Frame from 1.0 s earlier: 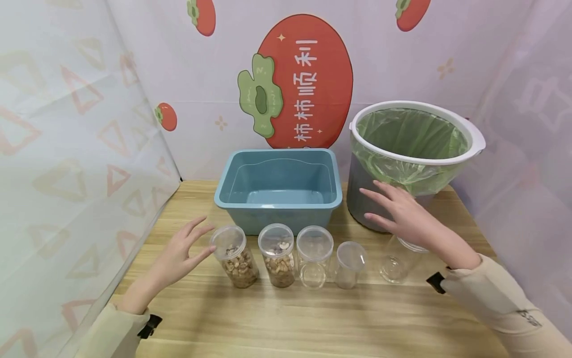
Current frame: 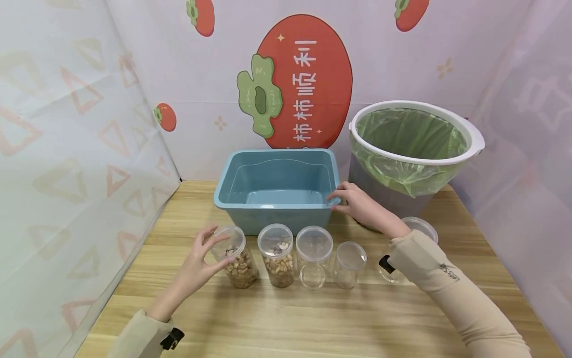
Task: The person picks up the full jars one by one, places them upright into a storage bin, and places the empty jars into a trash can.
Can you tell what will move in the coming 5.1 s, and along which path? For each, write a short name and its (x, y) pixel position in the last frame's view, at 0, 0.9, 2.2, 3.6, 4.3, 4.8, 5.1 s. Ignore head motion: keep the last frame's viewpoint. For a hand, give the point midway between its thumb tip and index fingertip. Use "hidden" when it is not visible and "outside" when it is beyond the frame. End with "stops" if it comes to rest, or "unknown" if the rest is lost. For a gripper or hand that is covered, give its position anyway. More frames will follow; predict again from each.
clear lidded jar of nuts: (234, 258) (229, 253) (218, 172) (255, 177) (253, 185) stops
left hand: (230, 250) (224, 241) (212, 141) (258, 157) (256, 174) (250, 175) (250, 177)

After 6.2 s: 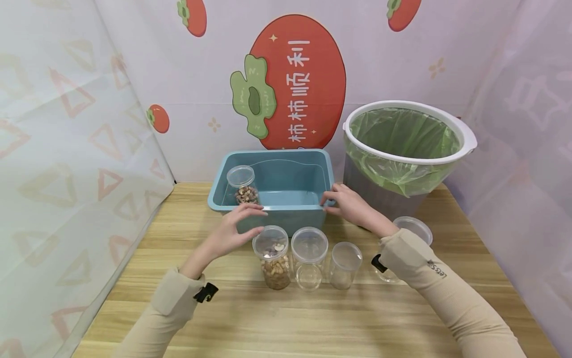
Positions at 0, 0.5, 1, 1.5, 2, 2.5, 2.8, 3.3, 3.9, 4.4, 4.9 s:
clear lidded jar of nuts: (273, 259) (273, 259) (274, 258) (273, 258) (273, 258) (268, 253) (263, 240) (259, 218) (260, 180) (265, 162) (271, 162)
left hand: (265, 224) (272, 242) (276, 251) (277, 251) (275, 250) (268, 241) (263, 227) (259, 199) (261, 154) (269, 132) (277, 135)

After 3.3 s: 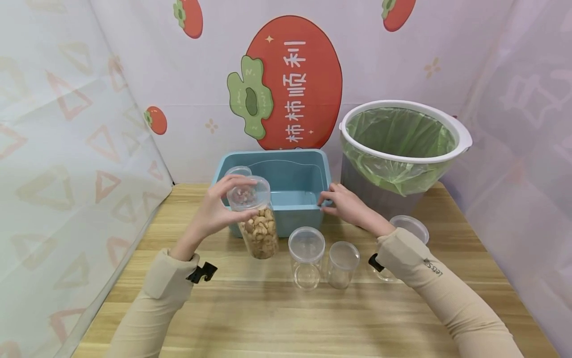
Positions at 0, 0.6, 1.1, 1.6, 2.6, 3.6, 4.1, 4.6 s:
clear lidded jar of nuts: (256, 218) (257, 181) (261, 163) (268, 163) (273, 180) (271, 190) stops
left hand: (255, 200) (257, 154) (266, 133) (274, 135) (279, 162) (276, 180) (275, 182) (273, 183)

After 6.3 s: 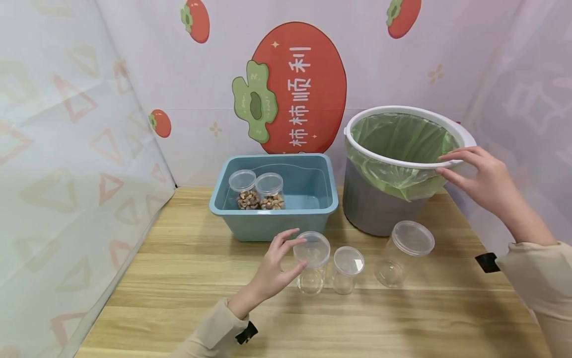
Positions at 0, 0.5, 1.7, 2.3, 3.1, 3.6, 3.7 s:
large empty clear jar: (311, 263) (311, 263) (312, 245) (308, 203) (327, 137) (336, 103) (340, 101)
left hand: (306, 254) (313, 259) (313, 237) (307, 192) (317, 109) (323, 74) (326, 72)

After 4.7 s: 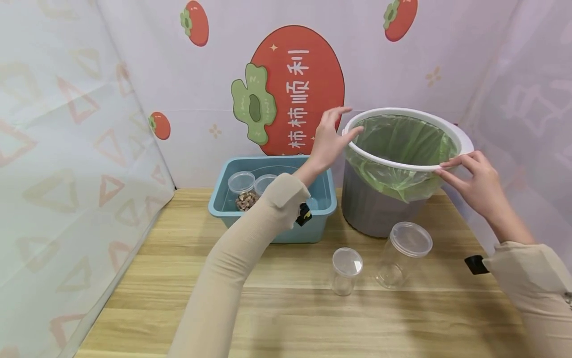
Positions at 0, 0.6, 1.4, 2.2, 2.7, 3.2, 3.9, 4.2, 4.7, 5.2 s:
small empty frosted jar: (345, 271) (345, 271) (345, 271) (344, 271) (344, 271) (344, 272) (344, 271) (345, 260) (345, 241) (348, 219)
left hand: (359, 118) (359, 182) (358, 242) (354, 262) (353, 268) (353, 270) (352, 264) (351, 253) (350, 232) (351, 208)

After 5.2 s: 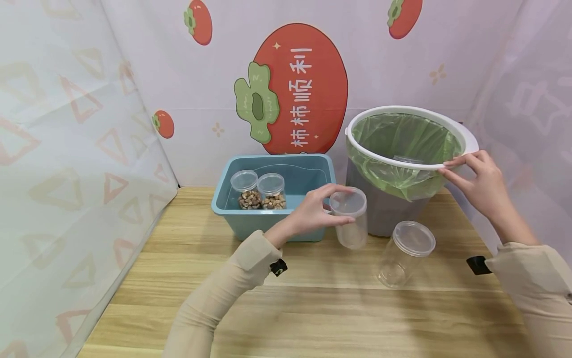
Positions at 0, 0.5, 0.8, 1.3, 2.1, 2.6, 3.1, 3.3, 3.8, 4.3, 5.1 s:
small empty frosted jar: (350, 218) (352, 187) (352, 168) (356, 134) (368, 120) (376, 127) hidden hidden hidden hidden hidden
left hand: (353, 207) (353, 173) (349, 152) (349, 116) (363, 104) (374, 111) (380, 135) (382, 149) (390, 181) (397, 210) (408, 237)

